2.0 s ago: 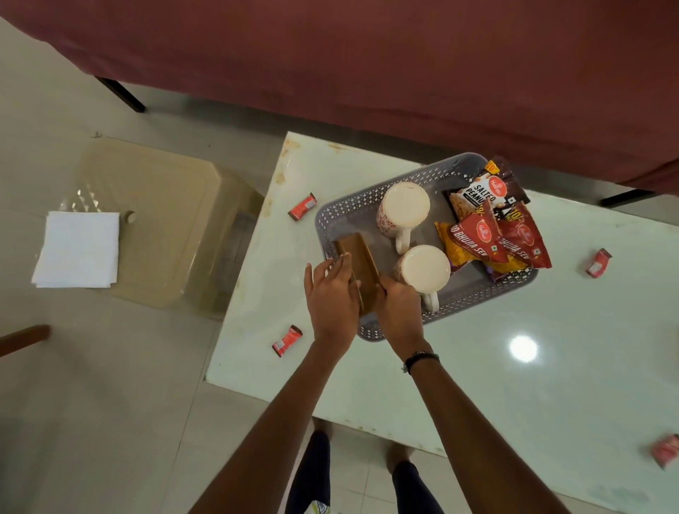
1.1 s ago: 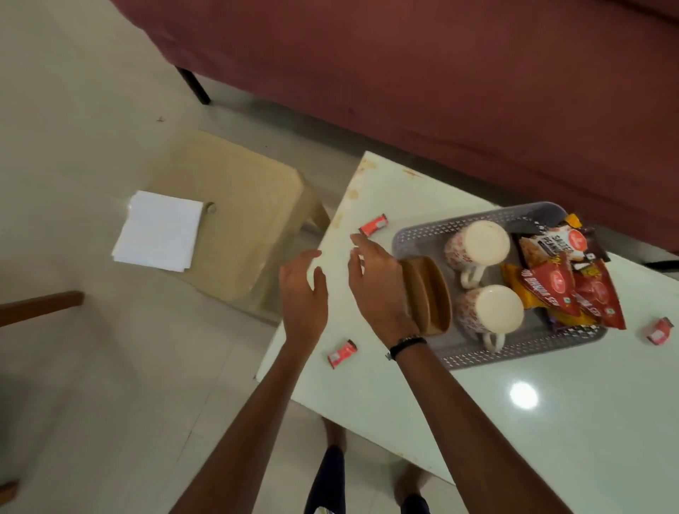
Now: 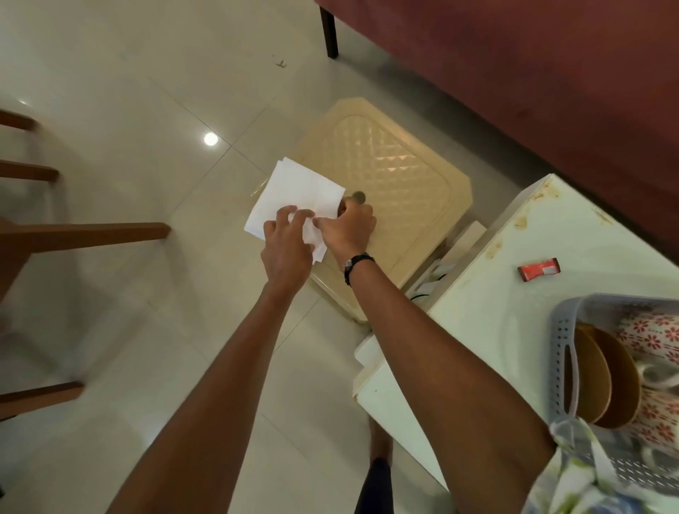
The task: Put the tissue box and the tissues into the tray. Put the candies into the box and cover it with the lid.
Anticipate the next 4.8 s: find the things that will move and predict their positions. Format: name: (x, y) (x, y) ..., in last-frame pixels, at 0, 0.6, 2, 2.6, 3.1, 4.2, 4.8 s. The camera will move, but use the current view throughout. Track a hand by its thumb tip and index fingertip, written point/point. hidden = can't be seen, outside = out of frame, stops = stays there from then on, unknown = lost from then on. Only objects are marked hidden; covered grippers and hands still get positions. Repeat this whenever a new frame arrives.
stack of white tissues: (297, 203) (332, 221) (655, 420) (604, 351) (587, 345) (648, 462) (648, 462)
gray perforated plastic tray: (626, 392) (626, 392) (626, 392) (626, 392) (626, 392) (626, 392) (648, 376)
left hand: (306, 246)/(308, 212) (310, 243)/(286, 221) outside/(669, 442) (639, 383)/(616, 370) (632, 384)/(621, 377) (609, 389)/(588, 364) (593, 353)/(599, 378)
right hand: (314, 218)/(335, 207) (341, 236)/(345, 222) outside (668, 387)/(670, 368) (652, 387)/(650, 387) outside outside

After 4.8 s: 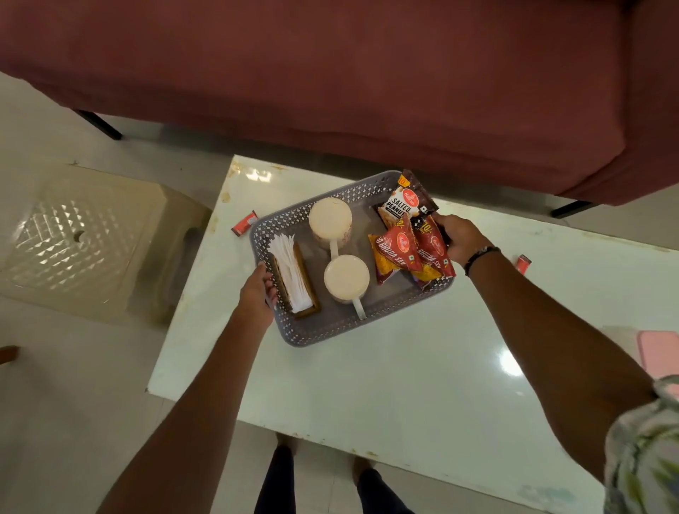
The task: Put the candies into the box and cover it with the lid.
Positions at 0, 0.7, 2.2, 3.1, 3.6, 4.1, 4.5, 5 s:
gray perforated plastic tray: (352, 258) (437, 358) (431, 340) stops
small clear plastic box: (633, 358) (633, 358) (633, 358) (633, 358) (633, 358) (633, 358) (633, 358) (650, 384)
pink plastic lid: (660, 356) (660, 356) (660, 356) (660, 356) (660, 356) (660, 356) (659, 356) outside
left hand: (264, 260)/(272, 275) (324, 301)/(328, 325) (336, 320)/(340, 314) (336, 327)/(332, 308) (461, 381)/(471, 363) (648, 413)/(657, 400) (634, 388)/(630, 376) outside/(665, 370)
right hand: (431, 213)/(422, 224) (570, 364)/(546, 364) (540, 366)/(524, 356) (563, 395)/(559, 376) (600, 444)/(599, 410) outside (642, 376)/(666, 349) outside

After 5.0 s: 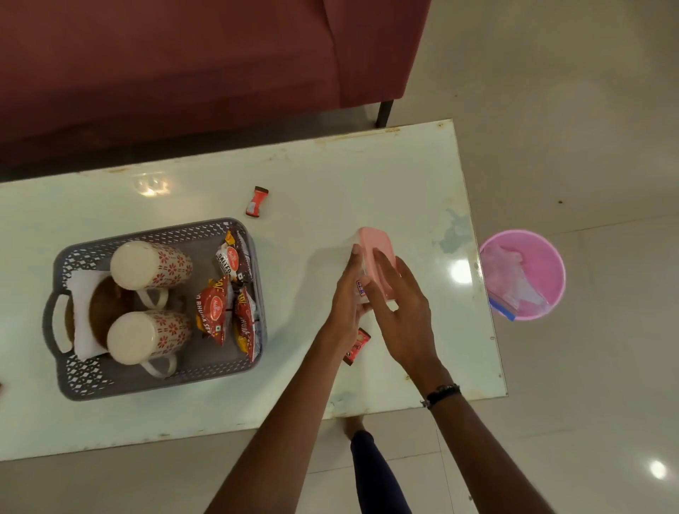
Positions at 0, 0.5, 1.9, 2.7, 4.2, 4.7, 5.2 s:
pink plastic lid: (378, 260) (372, 257) (418, 261) stops
red wrapped candy: (257, 201) (257, 201) (257, 201) (257, 201) (358, 252) (360, 276) (360, 276)
red wrapped candy: (356, 346) (356, 346) (356, 346) (356, 346) (384, 256) (362, 249) (362, 249)
left hand: (363, 248)/(374, 252) (368, 255)/(371, 256) (343, 257)/(333, 252) (337, 311)/(336, 308) (354, 252)/(355, 251) (335, 271)/(333, 259) (166, 287)/(164, 279)
right hand: (370, 282)/(380, 252) (371, 281)/(368, 253) (438, 267)/(422, 262) (394, 326)/(407, 317) (380, 257)/(378, 252) (372, 261)/(379, 246) (214, 255)/(209, 233)

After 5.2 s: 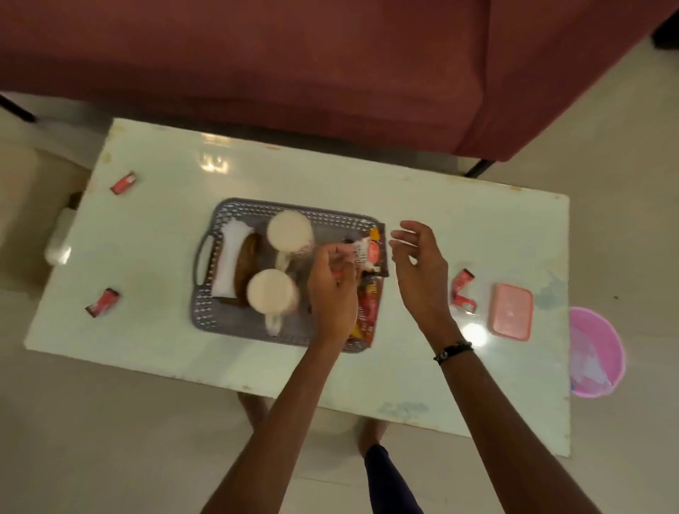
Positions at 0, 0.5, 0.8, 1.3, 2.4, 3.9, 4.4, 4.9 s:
pink plastic lid: (511, 312) (511, 312) (511, 312) (511, 312) (511, 312) (510, 308) (513, 288) (482, 280)
red wrapped candy: (123, 183) (123, 183) (123, 183) (116, 190) (362, 262) hidden hidden hidden
red wrapped candy: (102, 302) (102, 302) (115, 296) (110, 284) (319, 258) (464, 277) stops
left hand: (348, 257)/(347, 250) (98, 292)/(100, 277) (103, 300)/(99, 294) (99, 284)/(108, 287) (320, 257)/(328, 256) (447, 290)/(445, 279) (447, 291)/(446, 272) (453, 290)/(447, 265)
right hand: (400, 244)/(400, 225) (145, 213)/(142, 200) (121, 228)/(117, 217) (127, 192)/(109, 179) (360, 253)/(343, 255) (499, 314)/(543, 311) (520, 308)/(521, 298) (472, 277)/(494, 267)

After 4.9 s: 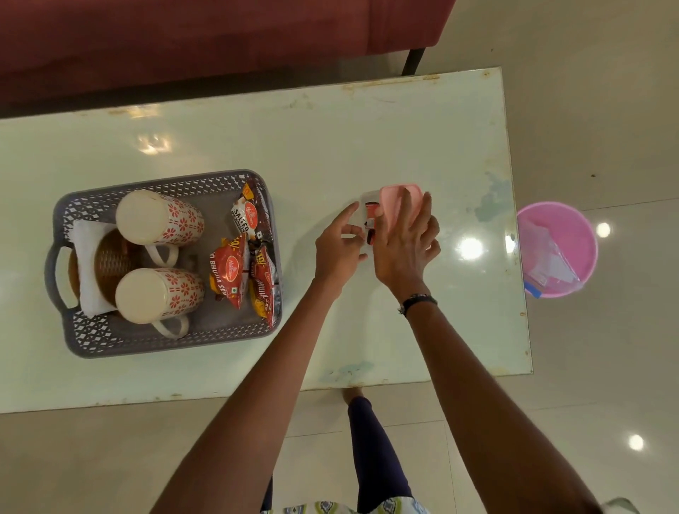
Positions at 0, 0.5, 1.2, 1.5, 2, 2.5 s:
small clear plastic box: (373, 218) (373, 223) (377, 225) (375, 229) (313, 244) (307, 243)
pink plastic lid: (401, 210) (382, 211) (381, 203) (377, 216) (301, 238) (289, 241)
left hand: (365, 232)/(355, 203) (358, 226)/(358, 205) (360, 218)/(361, 203) (357, 216)/(355, 204) (317, 298)/(314, 257) (317, 279)/(303, 242)
right hand: (381, 212)/(409, 190) (372, 222)/(391, 197) (367, 230)/(392, 196) (396, 224)/(419, 202) (331, 244)/(334, 237) (317, 247)/(322, 240)

